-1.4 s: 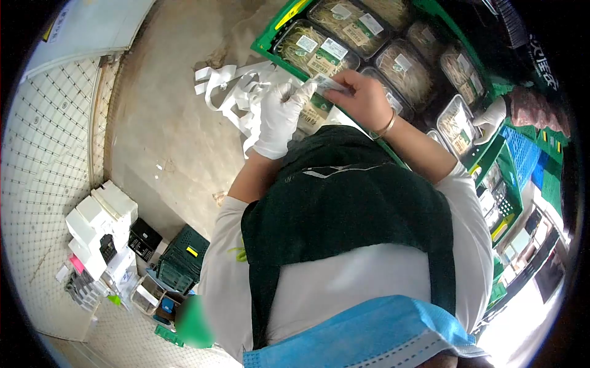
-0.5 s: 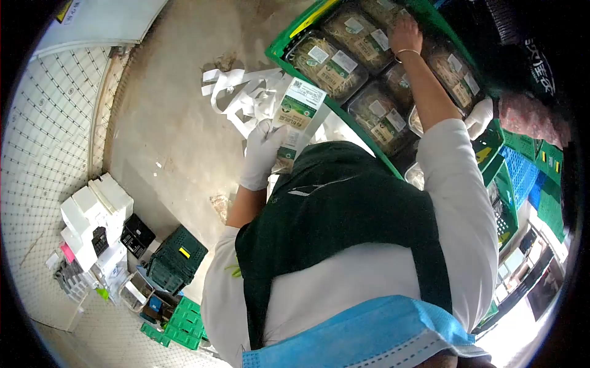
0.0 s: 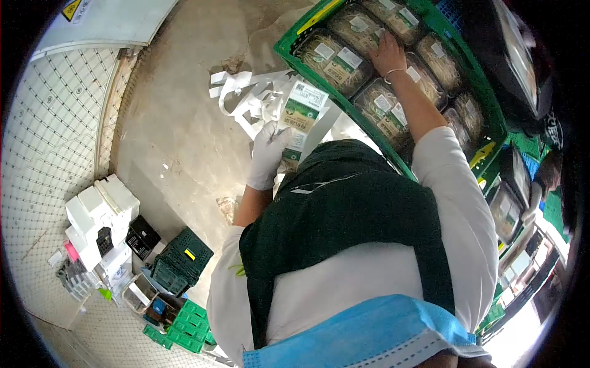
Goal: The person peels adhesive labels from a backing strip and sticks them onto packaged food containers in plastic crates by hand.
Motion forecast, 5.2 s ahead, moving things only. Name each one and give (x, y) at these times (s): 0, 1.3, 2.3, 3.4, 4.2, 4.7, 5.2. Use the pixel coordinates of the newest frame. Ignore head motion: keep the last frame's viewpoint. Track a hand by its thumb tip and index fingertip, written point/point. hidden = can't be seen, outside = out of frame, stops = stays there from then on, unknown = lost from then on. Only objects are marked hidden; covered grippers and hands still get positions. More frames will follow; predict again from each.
strip of adhesive labels: (299, 118) (346, 126) (317, 119) (363, 129) (382, 124) (411, 161) (426, 188)
green and tan product label: (302, 107) (424, 95) stops
green and tan product label: hidden (336, 127) (313, 126) (352, 130) (446, 73) (446, 73) hidden
green and tan product label: hidden hidden hidden hidden (384, 124) (461, 137) (478, 123)
green and tan product label: hidden hidden hidden hidden hidden (418, 159) (427, 189)
left hand: (290, 130)/(293, 125) (344, 121)/(345, 118) (311, 115)/(313, 107) (362, 111)/(360, 115) (381, 123)/(388, 113) (410, 162)/(406, 156) (424, 185)/(424, 183)
right hand: (373, 42)/(385, 27) (426, 106)/(439, 83) (406, 22)/(409, 26) (381, 114)/(380, 104) (436, 89)/(445, 75) (475, 143)/(479, 135) (475, 128)/(485, 114)

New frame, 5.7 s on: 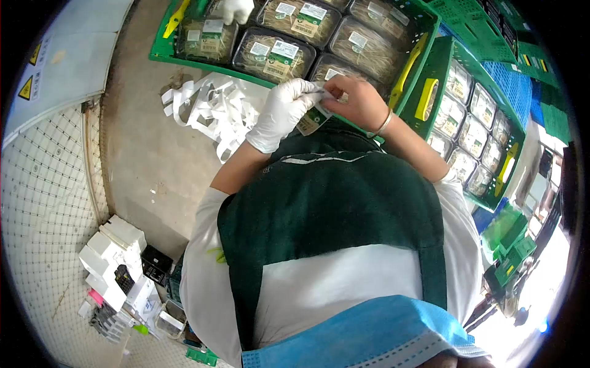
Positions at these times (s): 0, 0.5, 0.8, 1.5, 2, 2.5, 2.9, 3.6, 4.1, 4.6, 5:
strip of adhesive labels: (312, 116) (300, 107) (294, 110) (291, 110) (277, 117) (291, 124) (205, 107) (152, 97) (162, 80) (168, 71) (172, 73)
green and tan product label: (315, 110) (374, 55) (376, 56) (378, 56) (378, 56) (378, 56) hidden hidden hidden hidden hidden
green and tan product label: hidden (300, 105) (294, 110) (367, 88) (353, 91) hidden hidden hidden hidden hidden hidden
green and tan product label: hidden hidden hidden (300, 98) (279, 114) (293, 119) (235, 100) (221, 46) stops
green and tan product label: hidden hidden hidden hidden hidden hidden hidden (152, 97) (161, 79) (171, 64) (229, 12)
left hand: (318, 95)/(321, 87) (289, 115)/(292, 110) (287, 104)/(290, 103) (284, 113)/(287, 109) (271, 114)/(275, 109) (289, 109)/(292, 103) (204, 100)/(200, 75) (146, 92)/(151, 81) (156, 71)/(164, 62) (162, 58)/(165, 62) (169, 74)/(169, 76)
right hand: (327, 104)/(328, 91) (384, 51)/(388, 40) (372, 58)/(380, 41) (376, 74)/(382, 63) (356, 97)/(360, 73) (316, 117)/(316, 96) (210, 93)/(215, 85) (228, 31)/(228, 16) (236, 57)/(227, 48) (174, 62)/(182, 53) (230, 7)/outside

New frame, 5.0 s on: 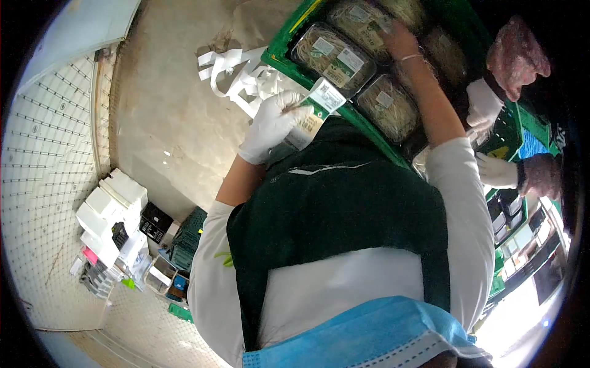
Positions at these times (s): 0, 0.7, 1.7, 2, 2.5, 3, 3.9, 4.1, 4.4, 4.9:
strip of adhesive labels: (313, 112) (333, 115) (398, 129) (421, 134) (416, 133) (404, 153) (371, 136) (387, 144) (387, 169) (354, 152)
green and tan product label: (318, 106) (341, 101) (446, 38) hidden hidden hidden hidden hidden hidden hidden
green and tan product label: hidden hidden (400, 119) (465, 78) (455, 67) stops
green and tan product label: hidden hidden hidden (423, 122) (414, 122) (444, 98) (429, 89) stops
green and tan product label: hidden hidden hidden hidden hidden (436, 164) (401, 150) (414, 156) (412, 184) (404, 124)
left hand: (310, 112)/(306, 112) (335, 100)/(326, 108) (403, 128)/(398, 121) (417, 145)/(409, 137) (407, 148)/(407, 134) (398, 151)/(394, 149) (369, 140)/(373, 120) (386, 145)/(391, 124) (396, 156)/(390, 156) (349, 156)/(354, 147)
right hand: (377, 29)/(387, 18) (355, 90)/(359, 79) (410, 132)/(411, 117) (469, 88)/(474, 80) (442, 107)/(447, 88) (445, 100)/(452, 96) (456, 77)/(468, 70) (408, 132)/(408, 113) (398, 157)/(401, 146) (396, 122)/(408, 103)

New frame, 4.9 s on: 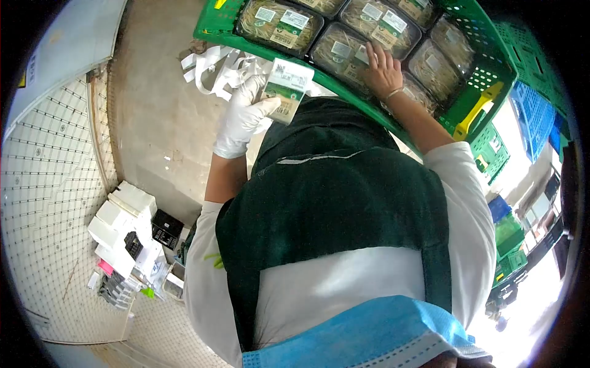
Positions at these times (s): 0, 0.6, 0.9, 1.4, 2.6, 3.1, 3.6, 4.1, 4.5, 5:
strip of adhesive labels: (285, 90) (297, 84) (304, 83) (367, 96) (371, 100) (340, 97) (342, 104) (376, 111) (351, 116) (365, 152)
green and tan product label: (285, 90) (297, 85) (303, 84) (370, 85) (466, 55) (466, 55) (466, 55) (466, 55) hidden hidden
green and tan product label: hidden hidden hidden hidden (393, 88) (445, 77) stops
green and tan product label: hidden hidden hidden hidden hidden (340, 97) (342, 104) (400, 95) (418, 107) (419, 124)
green and tan product label: hidden hidden hidden hidden hidden hidden hidden hidden (351, 116) (365, 151)
left hand: (280, 95)/(285, 85) (293, 82)/(297, 72) (295, 81)/(300, 73) (371, 85)/(358, 86) (375, 102)/(367, 101) (335, 99)/(340, 90) (338, 97)/(345, 85) (379, 117)/(371, 107) (341, 120)/(347, 110) (365, 154)/(374, 127)
right hand: (360, 70)/(366, 46) (399, 19)/(399, 4) (407, 4)/outside (407, 74)/(409, 61) (416, 87)/(419, 72) (443, 86)/(454, 73) (451, 52)/(460, 44) (425, 96)/(427, 88) (429, 108)/(431, 96) (407, 110)/(410, 89)

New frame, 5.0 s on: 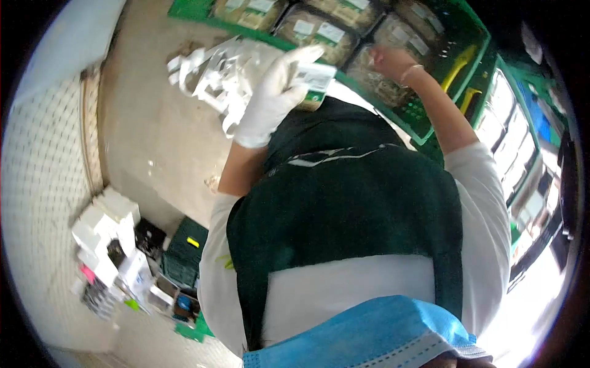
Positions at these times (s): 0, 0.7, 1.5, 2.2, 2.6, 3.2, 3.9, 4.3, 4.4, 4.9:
strip of adhesive labels: (312, 86) (351, 233) (458, 226) (472, 216) (473, 200) (492, 203) (498, 202) (500, 202) (497, 202) (501, 214)
green and tan product label: (312, 86) (351, 229) (481, 178) (474, 167) stops
green and tan product label: hidden hidden (458, 225) (476, 213) (493, 145) stops
green and tan product label: hidden hidden hidden hidden (482, 203) (499, 197) (518, 137) (518, 137) (518, 137) hidden
green and tan product label: hidden hidden hidden hidden hidden hidden (501, 198) (529, 151) (520, 135) (528, 154)
green and tan product label: hidden hidden hidden hidden hidden hidden hidden (495, 188) (491, 189) (496, 200)
left hand: (311, 87)/(317, 56) (347, 227)/(351, 222) (458, 227)/(460, 220) (479, 209)/(480, 203) (470, 205)/(471, 200) (494, 202)/(491, 197) (497, 204)/(497, 199) (498, 206)/(496, 203) (496, 205)/(495, 203) (502, 212)/(503, 207)
right hand: (371, 70)/(372, 51) (397, 359)/(394, 354) (487, 180)/(493, 172) (480, 212)/(483, 204) (495, 136)/(505, 129) (508, 186)/(510, 182) (503, 202)/(504, 192) (531, 156)/(537, 152) (524, 138)/(531, 133) (506, 213)/(508, 206)

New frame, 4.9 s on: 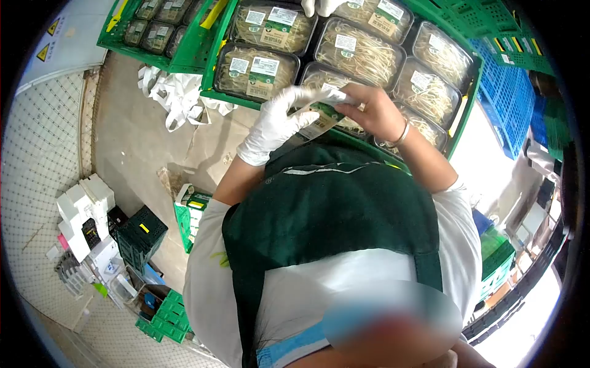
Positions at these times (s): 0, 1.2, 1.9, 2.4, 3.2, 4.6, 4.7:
strip of adhesive labels: (321, 116) (292, 126) (281, 137) (309, 149) (360, 150) (353, 129) (352, 131)
green and tan product label: (326, 107) (370, 57) (370, 57) (370, 57) hidden hidden hidden
green and tan product label: hidden (294, 126) (353, 102) (356, 102) (356, 102) hidden hidden
green and tan product label: hidden hidden (284, 130) (309, 148) (425, 145) stops
green and tan product label: hidden hidden hidden hidden (359, 148) (434, 99) (435, 100)
left hand: (317, 109)/(316, 98) (292, 118)/(296, 114) (276, 143)/(279, 133) (311, 140)/(315, 130) (359, 146)/(365, 137) (341, 136)/(345, 125) (346, 133)/(351, 121)
right hand: (337, 111)/(339, 98) (392, 35)/(398, 20) (364, 98)/(370, 81) (362, 132)/(367, 108) (426, 147)/(439, 129) (439, 98)/(447, 84) (436, 102)/(445, 83)

